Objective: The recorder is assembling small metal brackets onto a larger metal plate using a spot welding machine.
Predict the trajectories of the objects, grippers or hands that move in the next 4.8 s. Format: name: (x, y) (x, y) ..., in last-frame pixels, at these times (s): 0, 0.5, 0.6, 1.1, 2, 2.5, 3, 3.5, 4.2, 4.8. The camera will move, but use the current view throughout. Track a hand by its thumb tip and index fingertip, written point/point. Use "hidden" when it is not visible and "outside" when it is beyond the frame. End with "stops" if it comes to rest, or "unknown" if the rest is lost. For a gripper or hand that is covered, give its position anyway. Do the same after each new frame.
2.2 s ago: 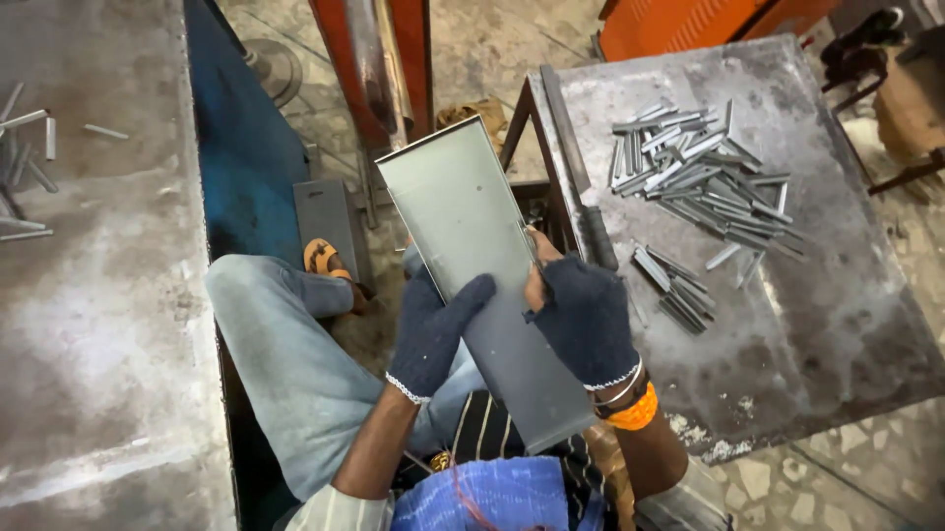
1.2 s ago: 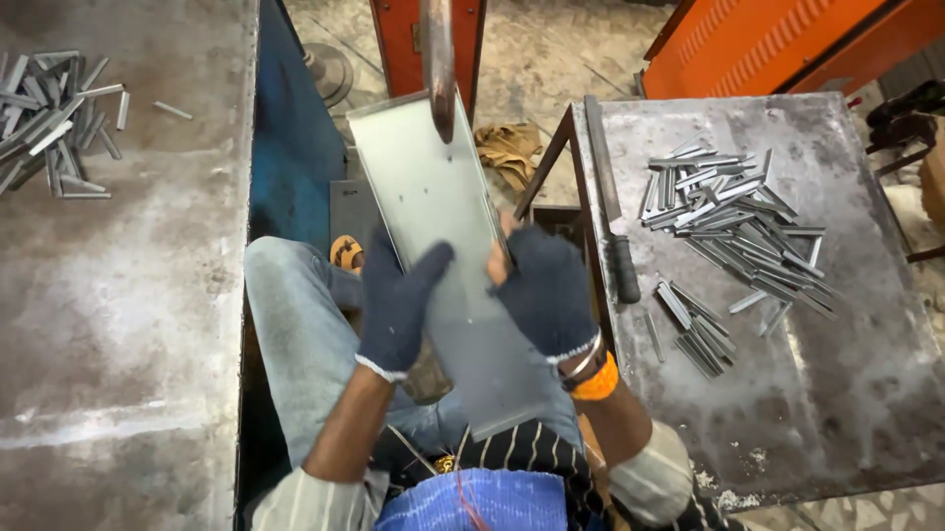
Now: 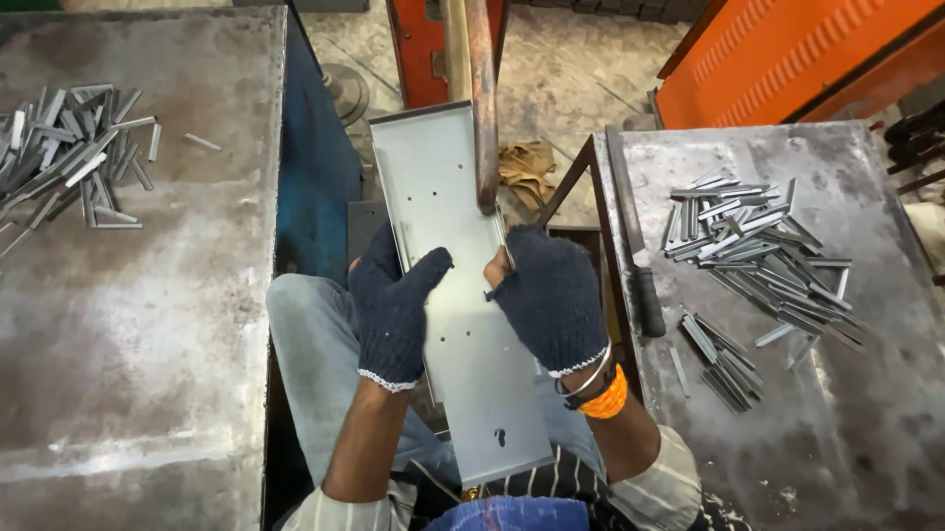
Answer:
grey flanged metal plate: (458, 292) (468, 286) (462, 268) (448, 218) (421, 300) (217, 470) outside hidden hidden hidden
long file with black handle: (633, 232) (633, 232) (633, 232) (633, 232) (633, 232) (633, 232) (633, 232) (635, 227) (527, 239) (517, 330)
small flat metal spacer strip: hidden hidden hidden hidden hidden (298, 420) (334, 379) (646, 261) (539, 263) (529, 354)
small narrow metal bracket: (501, 233) (511, 226) (504, 217) (503, 224) (469, 248) hidden hidden hidden hidden hidden
left hand: (443, 257)/(427, 219) (452, 246)/(441, 211) (445, 228)/(437, 193) (433, 190)/(427, 157) (405, 276)/(392, 233) (191, 463)/(168, 454) (231, 393)/(240, 378) (449, 263)/(464, 259) (488, 117)/(515, 134) (491, 173)/(508, 185)
right hand: (490, 266)/(510, 270) (501, 258)/(517, 257) (502, 249)/(519, 249) (500, 259)/(514, 256) (457, 290)/(488, 300) (320, 423)/(322, 414) (353, 386)/(353, 379) (623, 286)/(641, 280) (540, 336)/(545, 273) (528, 344)/(501, 352)

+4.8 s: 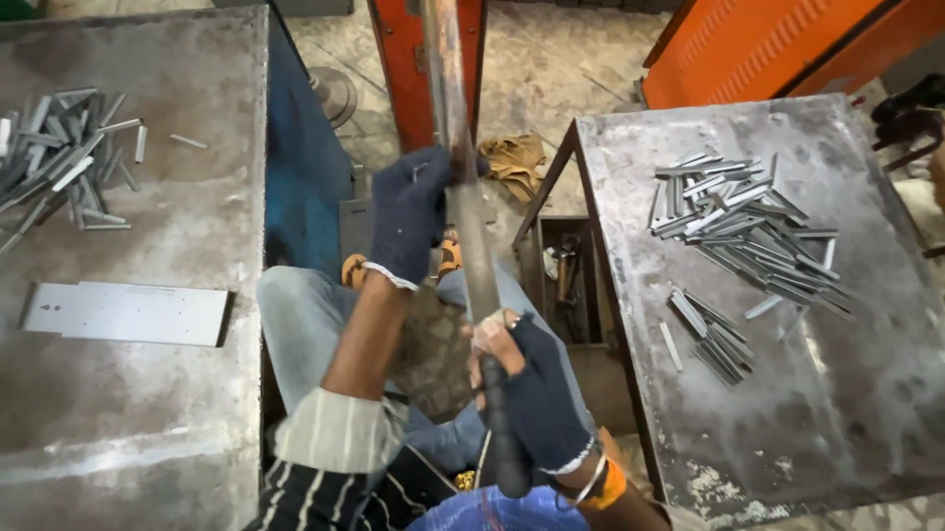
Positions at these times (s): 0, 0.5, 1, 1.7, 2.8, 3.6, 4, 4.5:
grey flanged metal plate: (127, 313) (127, 313) (127, 313) (127, 313) (127, 313) (143, 323) (211, 323) (202, 294)
long file with black handle: (483, 302) (479, 288) (481, 281) (486, 212) (626, 213) stops
small flat metal spacer strip: (492, 323) (482, 310) (488, 291) hidden (484, 281) (294, 317) (333, 294) (408, 282)
left hand: (448, 146)/(469, 159) (440, 135)/(458, 153) (443, 135)/(459, 143) (430, 86)/(443, 111) (459, 241)/(491, 238) (254, 327)/(234, 333) (256, 347)/(211, 283) (219, 259)/(179, 266)
right hand: (489, 312)/(464, 323) (483, 291)/(469, 306) (486, 280)/(461, 297) (493, 222)/(475, 242) (531, 251)/(537, 256) (297, 323)/(300, 314) (334, 300)/(338, 294) (412, 290)/(410, 288)

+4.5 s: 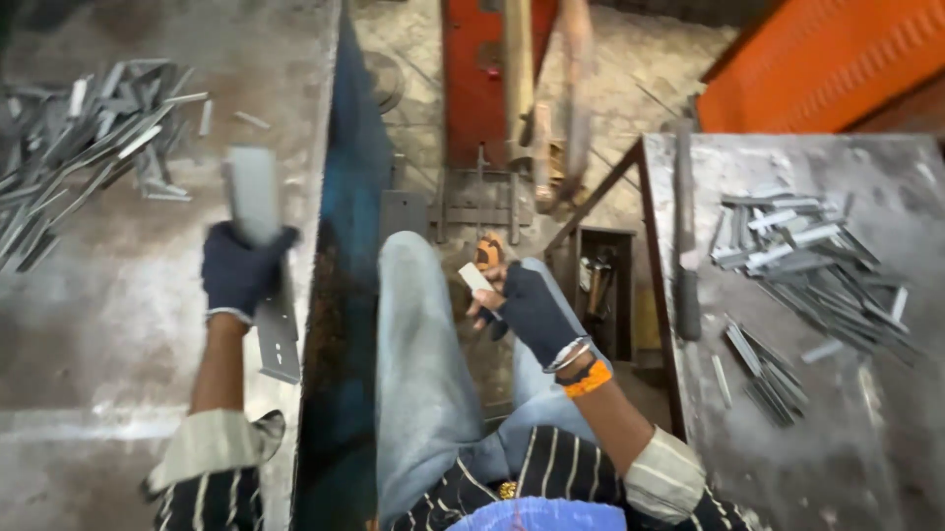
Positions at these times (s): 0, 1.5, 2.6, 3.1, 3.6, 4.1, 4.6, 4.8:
grey flanged metal plate: (263, 263) (644, 329) (618, 343) (618, 379) (613, 369) (651, 339) (629, 323) (628, 305)
small flat metal spacer strip: (477, 282) (726, 385) (594, 304) hidden hidden hidden hidden hidden
small narrow metal bracket: (721, 381) (721, 381) hidden (597, 313) (579, 274) (587, 228) (578, 228) (589, 205)
left hand: (289, 233)/(248, 234) (553, 273)/(551, 264) (556, 317)/(554, 303) (531, 320)/(530, 303) (536, 311)/(515, 283) (533, 255)/(525, 225) (532, 256)/(526, 222) (534, 235)/(530, 208)
right hand: (481, 291)/(477, 287) (716, 384)/(739, 400) (597, 313)/(599, 308) (596, 311)/(618, 282) (578, 298)/(587, 262) (585, 247)/(600, 261) (579, 251)/(593, 269) (588, 235)/(604, 246)

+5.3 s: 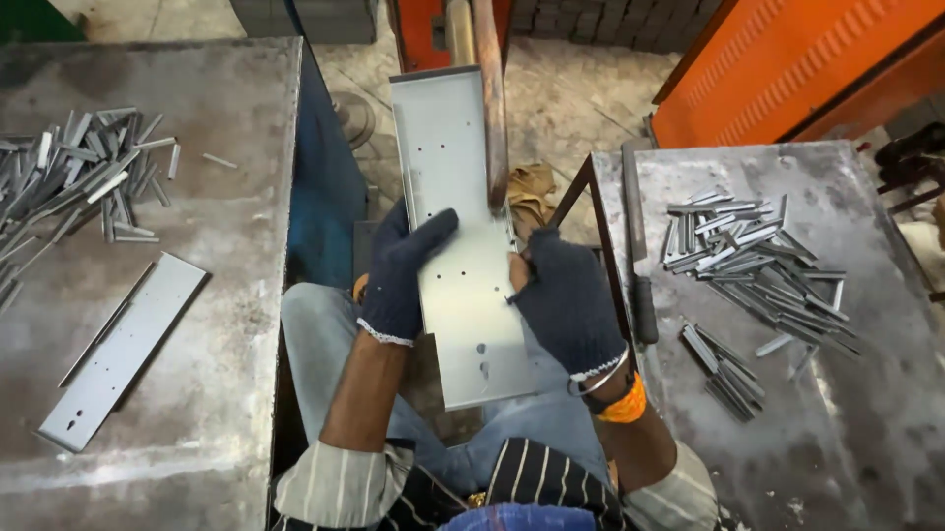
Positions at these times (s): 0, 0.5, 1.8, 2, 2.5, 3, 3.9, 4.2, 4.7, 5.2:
grey flanged metal plate: (462, 239) (456, 234) (463, 260) (435, 286) (191, 501) outside outside outside hidden hidden
grey flanged metal plate: (124, 351) (124, 351) (124, 351) (124, 351) (124, 351) (124, 351) (206, 373) (243, 392) (282, 332) (504, 340)
small flat metal spacer strip: hidden hidden hidden hidden hidden (251, 491) (308, 398) (312, 396) (395, 322) hidden
small narrow metal bracket: (511, 230) (506, 235) (509, 245) (481, 250) hidden hidden hidden hidden hidden hidden
left hand: (449, 215)/(448, 196) (450, 215)/(447, 183) (451, 251)/(452, 227) (424, 270)/(425, 250) (271, 416)/(255, 404) outside (270, 369)/(227, 351) (279, 374)/(207, 356) (266, 313)/(263, 298) (481, 295)/(487, 288)
right hand: (513, 257)/(526, 257) (503, 252)/(517, 255) (509, 308)/(527, 308) (470, 305)/(506, 323) (324, 413)/(332, 393) (271, 484)/(279, 480) (318, 425)/(312, 405) (320, 421)/(318, 403) (399, 353)/(399, 337) (665, 336)/(686, 336)

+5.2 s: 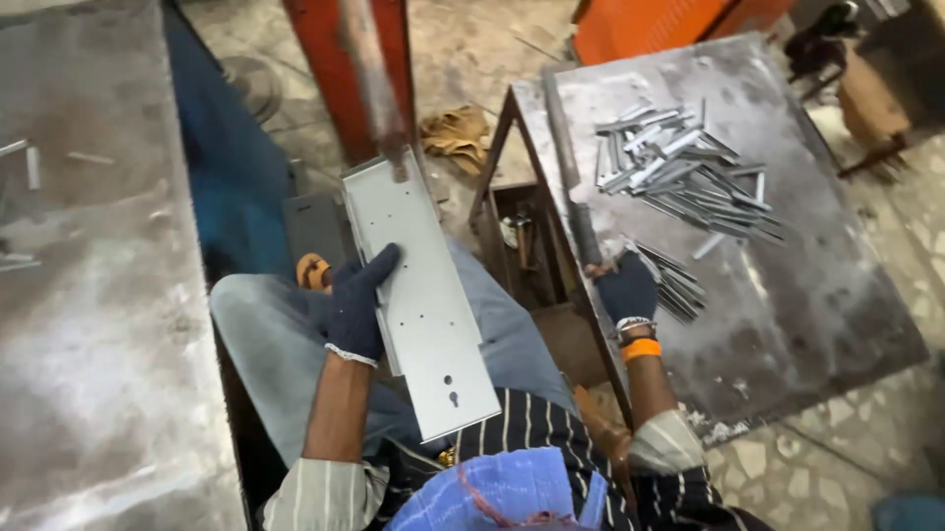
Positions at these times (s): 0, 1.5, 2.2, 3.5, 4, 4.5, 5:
grey flanged metal plate: (419, 295) (430, 300) (383, 320) (365, 251) (349, 198) (339, 184) (338, 228)
small narrow metal bracket: hidden (442, 282) (432, 276) (411, 191) (410, 167) (408, 181) (404, 192)
left hand: (390, 253)/(399, 245) (424, 283)/(427, 272) (389, 307)/(386, 292) (369, 231)/(355, 202) (350, 168)/(346, 141) (348, 156)/(344, 134) (342, 208)/(344, 187)
right hand: (594, 266)/(614, 263) (441, 284)/(453, 273) (430, 287)/(440, 261) (405, 214)/(423, 217) (414, 197)/(433, 194) (410, 226)/(419, 207) (403, 238)/(432, 249)

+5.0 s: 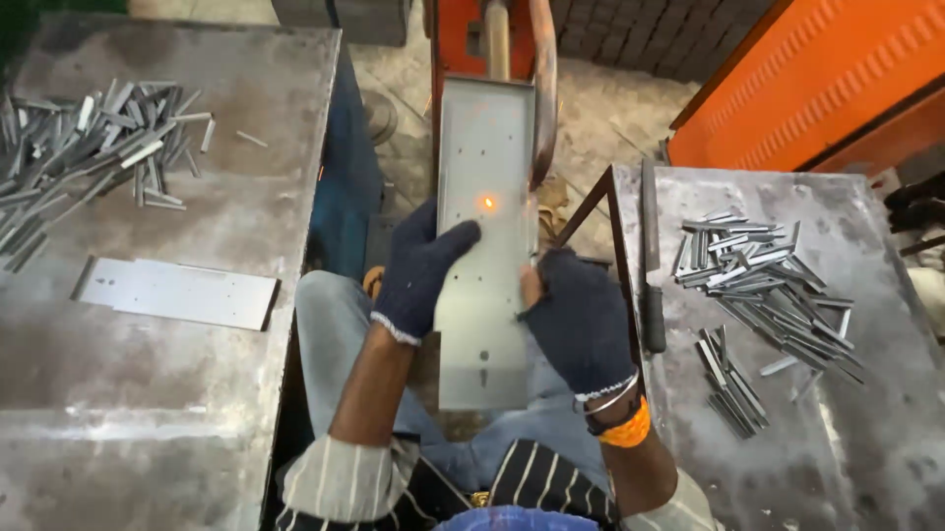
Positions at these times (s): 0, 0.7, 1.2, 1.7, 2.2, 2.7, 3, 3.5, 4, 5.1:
grey flanged metal plate: (486, 243) (127, 504) (76, 530) stops
grey flanged metal plate: (177, 292) (177, 292) (177, 292) (251, 295) (237, 345) (246, 294) (363, 287) (533, 300) (597, 327) (542, 316)
small flat metal spacer strip: hidden (245, 404) (269, 370) (320, 335) (334, 338) (395, 306) (559, 306) hidden hidden (546, 299)
small narrow metal bracket: hidden hidden hidden hidden hidden hidden hidden (754, 329) (714, 302) (561, 299)
left hand: (471, 228)/(474, 211) (125, 501)/(117, 490) (250, 354)/(207, 340) (295, 321)/(264, 269) (300, 332)/(223, 310) (285, 289)/(224, 274) (360, 269)/(375, 264) (533, 275)/(530, 265) (588, 293)/(588, 284) (537, 315)/(536, 308)
right hand: (522, 269)/(544, 286) (256, 406)/(271, 403) (285, 373)/(296, 377) (332, 337)/(339, 345) (344, 340)/(354, 350) (414, 313)/(408, 307) (565, 325)/(565, 310) (740, 343)/(766, 355) (699, 314)/(715, 320) (566, 315)/(569, 312)

